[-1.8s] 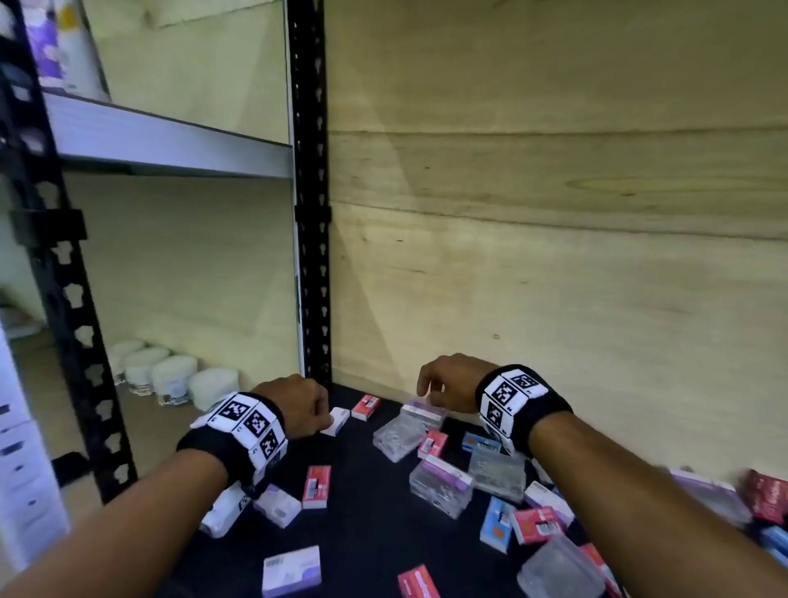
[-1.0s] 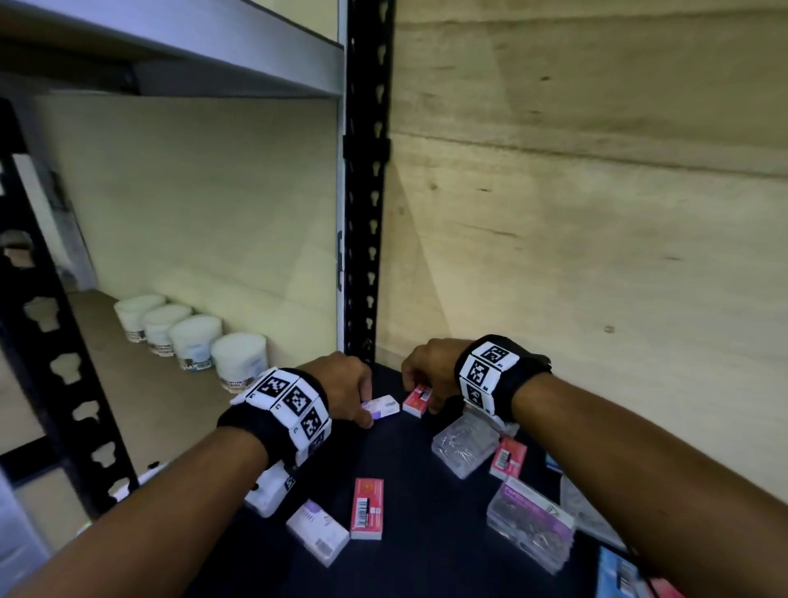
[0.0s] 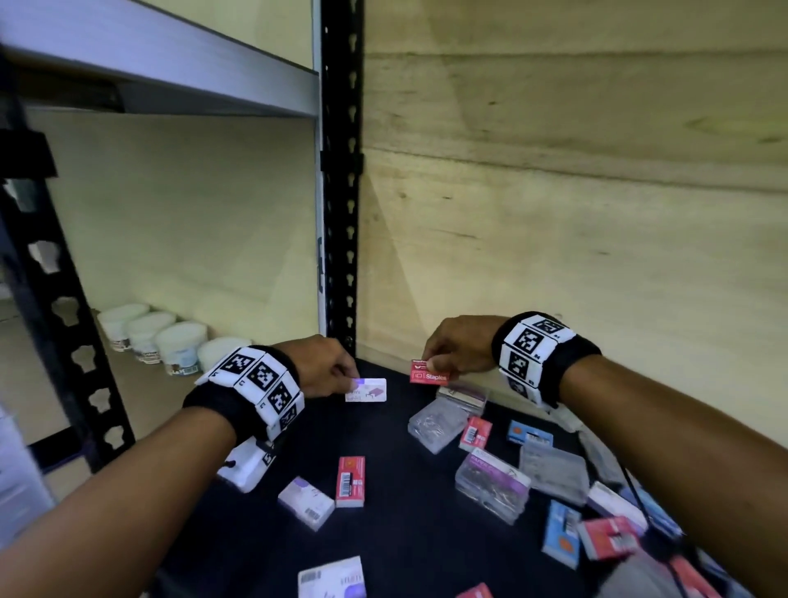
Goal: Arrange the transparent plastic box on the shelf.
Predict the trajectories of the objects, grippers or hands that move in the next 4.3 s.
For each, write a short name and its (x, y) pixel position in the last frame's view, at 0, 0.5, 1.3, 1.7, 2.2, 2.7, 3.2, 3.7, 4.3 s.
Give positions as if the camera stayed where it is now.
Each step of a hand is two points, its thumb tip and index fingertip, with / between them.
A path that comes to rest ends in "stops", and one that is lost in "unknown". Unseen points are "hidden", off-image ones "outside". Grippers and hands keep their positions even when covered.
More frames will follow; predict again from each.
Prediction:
white and purple staple box: (366, 390) (414, 473) (446, 530) stops
red staple box: (430, 372) (496, 449) (517, 562) stops
transparent paper clip box: (437, 423) (437, 423) (437, 423) (437, 423) (437, 423) (430, 422) (412, 406) (417, 402) (403, 380)
left hand: (358, 381)/(359, 384) (406, 465)/(406, 464) (437, 523)/(436, 512) (440, 523)/(446, 500) (452, 440)/(416, 424) (425, 440)/(407, 414) (405, 398)/(414, 400) (414, 387)/(418, 388) (391, 374)/(399, 363)
right hand: (429, 363)/(429, 370) (498, 436)/(496, 446) (517, 553)/(515, 548) (518, 559)/(520, 557) (495, 398)/(470, 383) (491, 415)/(428, 382) (483, 424)/(447, 375) (476, 409)/(495, 383) (462, 382)/(469, 369)

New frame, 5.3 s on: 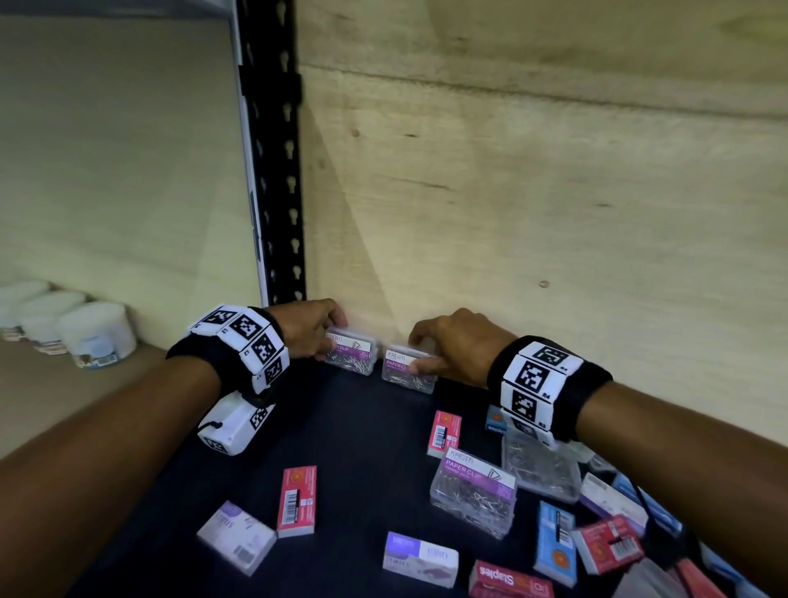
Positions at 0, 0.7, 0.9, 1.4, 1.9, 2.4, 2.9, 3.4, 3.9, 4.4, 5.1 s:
transparent paper clip box: (409, 369) (429, 381) stops
transparent paper clip box: (540, 466) (540, 466) (540, 466) (540, 466) (544, 465) (542, 440) (548, 440) (541, 433) (432, 378) (321, 369) (342, 372)
transparent paper clip box: (610, 448) (610, 448) (610, 448) (610, 448) (616, 442) (645, 431) (640, 429) (632, 422) (564, 391) (417, 368) (408, 384)
left hand: (333, 344)/(341, 324) (411, 347)/(398, 303) (500, 391)/(482, 346) (555, 494)/(555, 448) (545, 484)/(554, 445) (555, 427)/(549, 439) (561, 456)/(544, 430) (551, 440)/(538, 420) (433, 382)/(431, 364) (311, 372)/(318, 351) (331, 366)/(343, 347)
right hand: (408, 369)/(412, 343) (497, 378)/(507, 342) (569, 398)/(572, 361) (595, 454)/(583, 401) (615, 459)/(588, 407) (643, 444)/(598, 416) (648, 434)/(594, 398) (633, 437)/(617, 392) (557, 396)/(534, 341) (410, 367)/(393, 330) (398, 381)/(383, 349)

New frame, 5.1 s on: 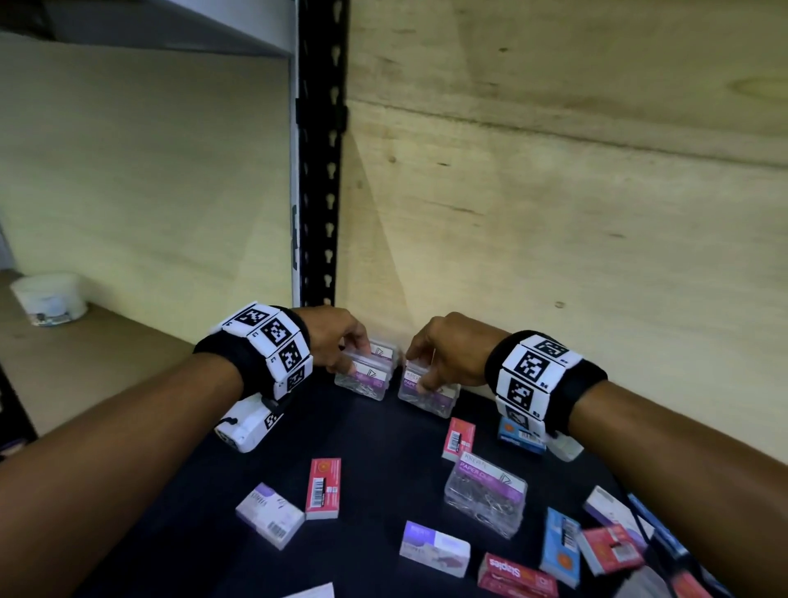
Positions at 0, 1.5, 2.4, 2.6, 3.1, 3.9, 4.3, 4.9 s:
transparent paper clip box: (485, 494) (485, 494) (473, 476) (471, 477) (467, 479) (464, 485) (420, 423) (342, 387)
transparent paper clip box: (645, 586) (645, 586) (645, 586) outside outside (636, 586) (608, 494) (446, 401)
left hand: (355, 369)/(367, 353) (477, 449)/(471, 422) (474, 512)/(498, 466) (473, 509)/(496, 463) (472, 507)/(501, 472) (469, 518)/(495, 486) (427, 455)/(449, 421) (336, 396)/(358, 371)
right hand: (418, 387)/(405, 357) (563, 435)/(564, 426) outside/(625, 595) outside outside/(610, 593) outside/(613, 548) (627, 510)/(594, 459) (447, 414)/(428, 374)

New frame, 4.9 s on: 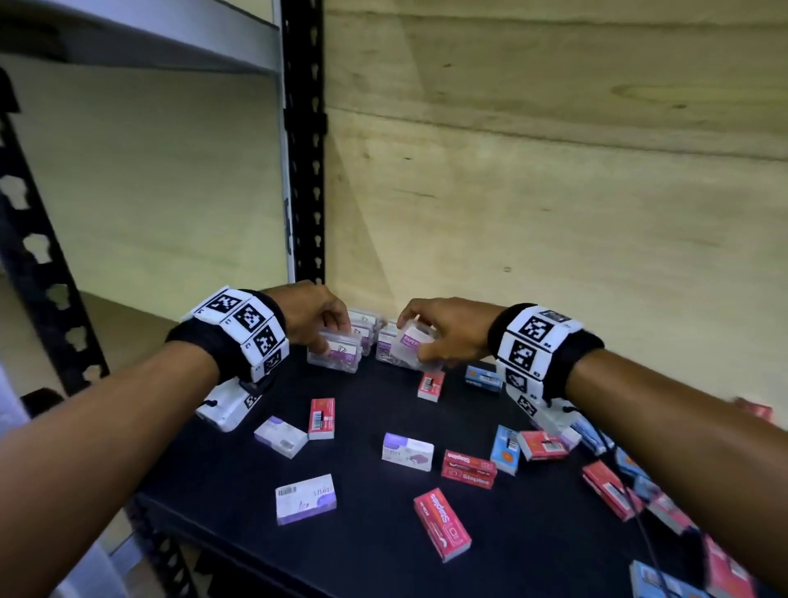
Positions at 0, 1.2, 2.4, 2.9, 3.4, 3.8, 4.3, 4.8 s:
transparent paper clip box: (416, 346) (392, 360) stops
transparent paper clip box: hidden (694, 420) (694, 420) (694, 420) (694, 420) (694, 420) (703, 430) (708, 432)
left hand: (328, 350)/(346, 330) (336, 350)/(346, 334) (409, 336)/(407, 324) (626, 383)/(612, 370) (707, 426)/(692, 403) (712, 424)/(683, 406) (716, 436)/(693, 415) (716, 451)/(698, 412)
right hand: (416, 356)/(402, 328) (388, 362)/(384, 336) (455, 360)/(457, 338) (717, 387)/(713, 367) outside (780, 433)/outside outside outside

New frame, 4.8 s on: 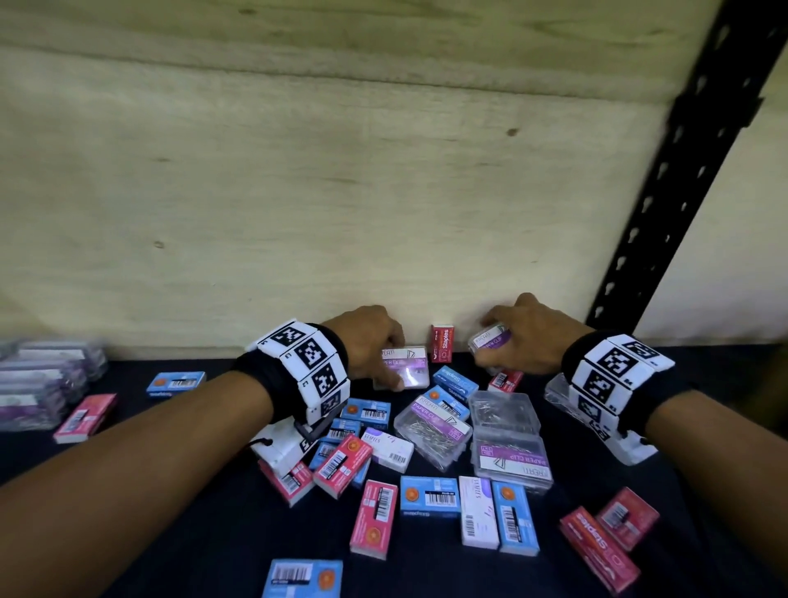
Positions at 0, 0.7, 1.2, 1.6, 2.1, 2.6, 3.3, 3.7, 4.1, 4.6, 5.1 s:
red staple box: (67, 546) (67, 546) (67, 546) (67, 546) (67, 546) (67, 546) (67, 546) (67, 546) (61, 563) (134, 528) (240, 519)
transparent paper clip box: (404, 367) (299, 336) outside outside outside outside outside outside stops
transparent paper clip box: (490, 339) (392, 315) (105, 375) outside outside outside outside stops
red staple box: outside outside outside outside outside outside outside outside outside outside (125, 576)
left hand: (403, 385)/(398, 350) (292, 348)/(299, 309) outside outside outside outside outside outside outside outside outside/(131, 528)
right hand: (474, 364)/(480, 327) (382, 323)/(398, 297) (100, 380)/(115, 346) outside outside outside outside outside/(26, 524) outside/(42, 548) (102, 584)/(122, 521) (222, 568)/(236, 502)

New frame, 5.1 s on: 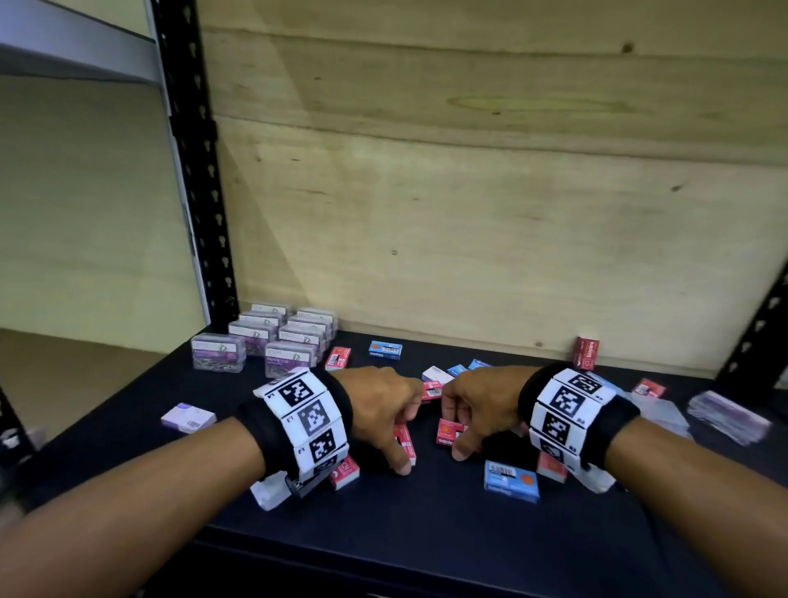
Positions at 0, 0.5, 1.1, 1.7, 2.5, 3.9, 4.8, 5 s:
white and purple staple box: (310, 413) (310, 413) (310, 413) (309, 397) (437, 363) (634, 491) (608, 494) (608, 494)
blue staple box: (385, 349) (385, 349) (385, 349) (382, 348) (502, 348) (733, 452) (741, 456) (741, 456)
left hand: (413, 470)/(408, 415) (412, 468)/(404, 412) (319, 403)/(321, 385) (301, 396)/(305, 388) (430, 363)/(432, 355) (655, 483)/(623, 462) (589, 427)/(600, 401) (593, 427)/(594, 397)
right hand: (455, 457)/(452, 425) (449, 459)/(447, 426) (413, 376)/(420, 365) (388, 358)/(397, 340) (510, 360)/(512, 345) (736, 461)/(738, 442) (675, 430)/(648, 403) (671, 427)/(650, 399)

